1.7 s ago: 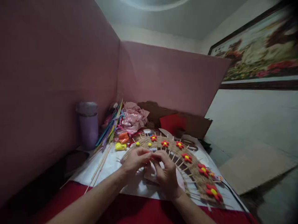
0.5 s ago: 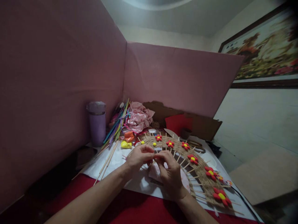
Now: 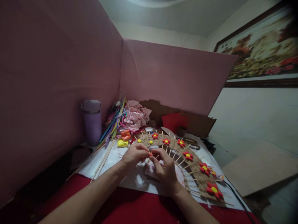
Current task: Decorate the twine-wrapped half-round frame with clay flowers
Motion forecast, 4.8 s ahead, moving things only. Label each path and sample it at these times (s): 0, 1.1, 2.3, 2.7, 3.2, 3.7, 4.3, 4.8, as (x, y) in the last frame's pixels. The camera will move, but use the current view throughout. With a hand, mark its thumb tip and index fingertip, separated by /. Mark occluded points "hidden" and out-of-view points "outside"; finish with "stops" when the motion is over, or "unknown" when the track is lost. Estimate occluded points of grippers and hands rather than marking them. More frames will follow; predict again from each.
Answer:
orange clay lump: (149, 155) hidden hidden (140, 157) (140, 162) hidden hidden hidden
left hand: (151, 154)/(148, 153) (151, 152)/(148, 150) (152, 153)/(153, 150) (147, 142)/(150, 151) (152, 150)/(154, 147) (152, 150)/(151, 153) (151, 150)/(149, 153) (152, 149)/(149, 157)
right hand: (152, 156)/(150, 154) (150, 155)/(151, 158) (157, 151)/(152, 151) (156, 152)/(152, 152) (151, 156)/(149, 154) (156, 154)/(154, 153) stops

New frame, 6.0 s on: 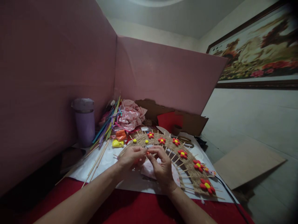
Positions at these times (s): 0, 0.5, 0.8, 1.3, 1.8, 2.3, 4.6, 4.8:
small orange clay petal: (148, 154) (148, 153) (148, 153) (148, 152) (148, 153) (152, 140) (151, 142) hidden
left hand: (148, 149)/(145, 157) (149, 150)/(145, 157) (148, 148)/(145, 157) (148, 149)/(144, 157) (149, 149)/(145, 157) (132, 142)/(132, 137) unknown
right hand: (148, 154)/(148, 154) (149, 154)/(148, 153) (149, 154)/(148, 152) (149, 153)/(147, 153) (149, 154)/(147, 154) (153, 140)/(152, 141) (156, 146)/(150, 141) (156, 148)/(150, 143)

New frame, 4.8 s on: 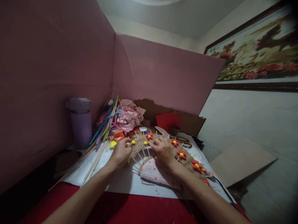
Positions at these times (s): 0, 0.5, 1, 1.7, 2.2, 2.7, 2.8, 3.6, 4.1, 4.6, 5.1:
orange clay lump: hidden hidden hidden (144, 157) (147, 158) (147, 161) stops
right hand: (155, 149)/(148, 144) (153, 150)/(148, 144) (155, 146)/(149, 141) (149, 163)/(146, 158) (150, 162)/(149, 160) (150, 163)/(148, 162) (151, 162)/(148, 162) (150, 161)/(148, 161) (150, 162)/(148, 163) (149, 163)/(146, 162) (150, 164)/(148, 164)

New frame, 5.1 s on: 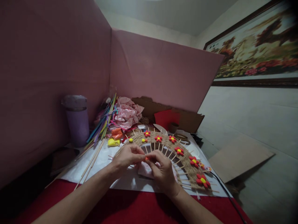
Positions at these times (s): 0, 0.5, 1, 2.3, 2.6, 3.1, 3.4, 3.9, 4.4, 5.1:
orange clay lump: (146, 159) (144, 160) hidden hidden hidden hidden hidden (135, 158) (136, 157) (139, 155)
small orange clay petal: hidden hidden (144, 159) (149, 156) (149, 156) (148, 157) (147, 156) (153, 152) stops
right hand: (147, 160)/(145, 160) (147, 160)/(145, 161) (146, 160)/(146, 162) (149, 157)/(149, 157) (149, 157)/(148, 158) (149, 157)/(149, 158) (148, 160)/(146, 159) (154, 151)/(153, 150) (153, 152)/(155, 156) (153, 153)/(152, 156)

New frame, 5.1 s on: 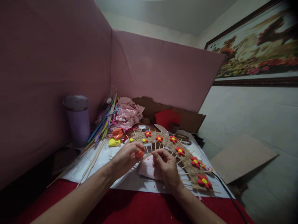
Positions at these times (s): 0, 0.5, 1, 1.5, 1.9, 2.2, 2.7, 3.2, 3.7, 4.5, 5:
left hand: (142, 152)/(144, 150) (142, 154)/(145, 151) (144, 148)/(147, 149) (144, 145)/(144, 151) (146, 149)/(144, 156) (145, 153)/(146, 157) (148, 151)/(144, 156) (151, 152)/(146, 159) (150, 152)/(145, 161) (150, 153)/(146, 160) (146, 137)/(143, 139)
right hand: (153, 153)/(153, 157) (153, 154)/(153, 159) (154, 152)/(153, 154) (154, 153)/(153, 150) (152, 156)/(153, 154) (152, 156)/(152, 152) (151, 156)/(151, 152) (149, 161)/(148, 157) (150, 159)/(148, 159) stops

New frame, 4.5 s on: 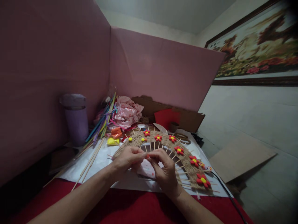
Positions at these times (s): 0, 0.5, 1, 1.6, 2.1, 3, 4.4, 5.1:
small orange clay petal: (148, 156) hidden hidden (148, 133) (143, 132) (145, 131) (144, 137) (145, 139)
left hand: (148, 152)/(145, 160) (144, 137)/(142, 138) (143, 132)/(144, 133) (149, 131)/(144, 136) (145, 128)/(140, 136) (145, 130)/(142, 136) (132, 131)/(132, 134) (133, 133)/(133, 135)
right hand: (149, 158)/(147, 158) (148, 159)/(145, 158) (148, 157)/(145, 158) (148, 134)/(147, 132) (145, 133)/(143, 134) (146, 132)/(144, 131) (145, 137)/(143, 138) (147, 138)/(142, 139)

